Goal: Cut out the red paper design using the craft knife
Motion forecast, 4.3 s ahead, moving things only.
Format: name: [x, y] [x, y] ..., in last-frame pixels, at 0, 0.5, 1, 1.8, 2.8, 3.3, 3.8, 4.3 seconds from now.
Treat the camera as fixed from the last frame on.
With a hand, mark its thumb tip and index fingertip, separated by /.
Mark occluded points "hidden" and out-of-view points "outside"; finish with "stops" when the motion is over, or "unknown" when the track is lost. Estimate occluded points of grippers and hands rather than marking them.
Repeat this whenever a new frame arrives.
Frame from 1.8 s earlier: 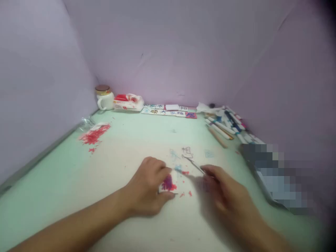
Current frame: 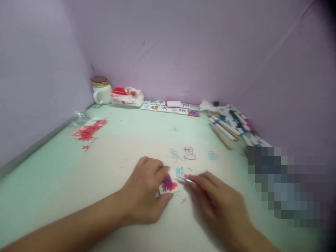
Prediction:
silver craft knife: [189, 181] [194, 190] [189, 193] [194, 191] [191, 193] [194, 185] [193, 196] [191, 193]
left hand: [168, 191]/[172, 177] [168, 191]/[171, 175] [169, 194]/[174, 178] [169, 193]/[168, 183] [170, 196]/[172, 183] stops
right hand: [195, 184]/[186, 179] [190, 191]/[186, 189] [189, 194]/[185, 192] [189, 189]/[189, 194] [189, 190]/[188, 195] [192, 181]/[192, 187] [189, 196]/[188, 199] [190, 191]/[189, 197]

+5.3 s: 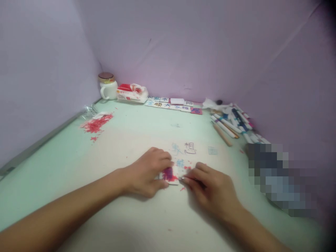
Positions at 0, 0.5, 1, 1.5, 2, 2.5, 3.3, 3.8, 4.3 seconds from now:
left hand: [169, 185]/[174, 173] [168, 184]/[175, 171] [168, 184]/[180, 174] [174, 190]/[174, 166] [166, 182]/[178, 173] [166, 183]/[177, 174] [166, 182]/[177, 175] [167, 182]/[177, 175] [174, 191]/[171, 170]
right hand: [186, 177]/[188, 183] [192, 180]/[190, 183] [191, 181]/[190, 184] [188, 179]/[185, 181] [185, 177]/[187, 182] [185, 179]/[187, 184] [184, 179]/[187, 183] [185, 179]/[188, 184] [192, 177]/[195, 183]

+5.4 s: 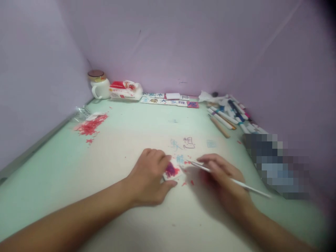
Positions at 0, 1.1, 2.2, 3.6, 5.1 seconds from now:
silver craft knife: [229, 178] [215, 172] [211, 172] [213, 170] [213, 168]
right hand: [206, 161]/[199, 167] [197, 167]/[193, 174] [191, 170]/[189, 180] [194, 169]/[194, 184] [197, 166]/[195, 180]

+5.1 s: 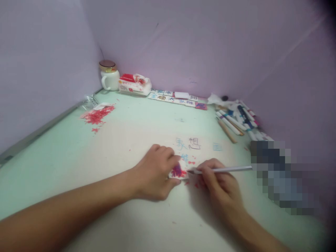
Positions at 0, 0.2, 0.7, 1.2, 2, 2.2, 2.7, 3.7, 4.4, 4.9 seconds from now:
right hand: [203, 166]/[200, 180] [201, 166]/[200, 183] [202, 167]/[202, 184] [202, 167]/[203, 183] [195, 163]/[191, 170] [195, 163]/[191, 171] [195, 164]/[191, 173] [200, 168]/[198, 183] [199, 170]/[195, 182] [198, 171]/[196, 184]

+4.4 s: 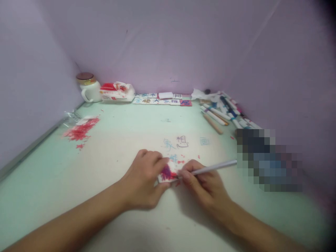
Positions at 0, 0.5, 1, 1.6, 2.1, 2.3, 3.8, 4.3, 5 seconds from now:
silver craft knife: [206, 169] [205, 170] [207, 166] [222, 153] [218, 147] [216, 149] [213, 155] [209, 142] [205, 159]
small white card with red and purple design: [167, 172] [167, 173] [165, 169] [161, 148] [157, 152] stops
left hand: [169, 181]/[171, 167] [169, 181]/[171, 167] [169, 182]/[170, 166] [160, 170]/[163, 157] [144, 149]/[146, 131] [148, 148]/[147, 133] unknown
right hand: [184, 171]/[183, 183] [184, 172]/[183, 185] [189, 167]/[190, 179] [205, 147]/[200, 155] [197, 144]/[192, 147] [198, 145]/[192, 151] [196, 156]/[193, 167] [194, 142]/[191, 154] [191, 149]/[183, 141]

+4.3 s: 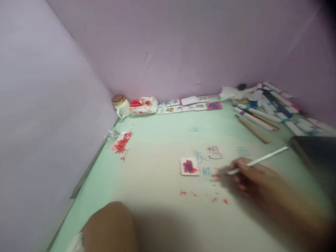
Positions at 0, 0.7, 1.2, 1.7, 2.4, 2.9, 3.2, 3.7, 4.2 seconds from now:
silver craft knife: [254, 162] [251, 183] [248, 185] [231, 170] [222, 176] [224, 171] [215, 172] stops
small white card with red and purple design: [190, 166] [190, 168] [191, 168] [198, 169] [197, 172] stops
right hand: [234, 163]/[231, 173] [230, 169]/[219, 158] [241, 172]/[220, 163] [236, 175]/[226, 170] [226, 178]/[217, 173] [226, 171]/[215, 167] [220, 172]/[211, 168] [223, 174]/[213, 170] [220, 171]/[211, 170]

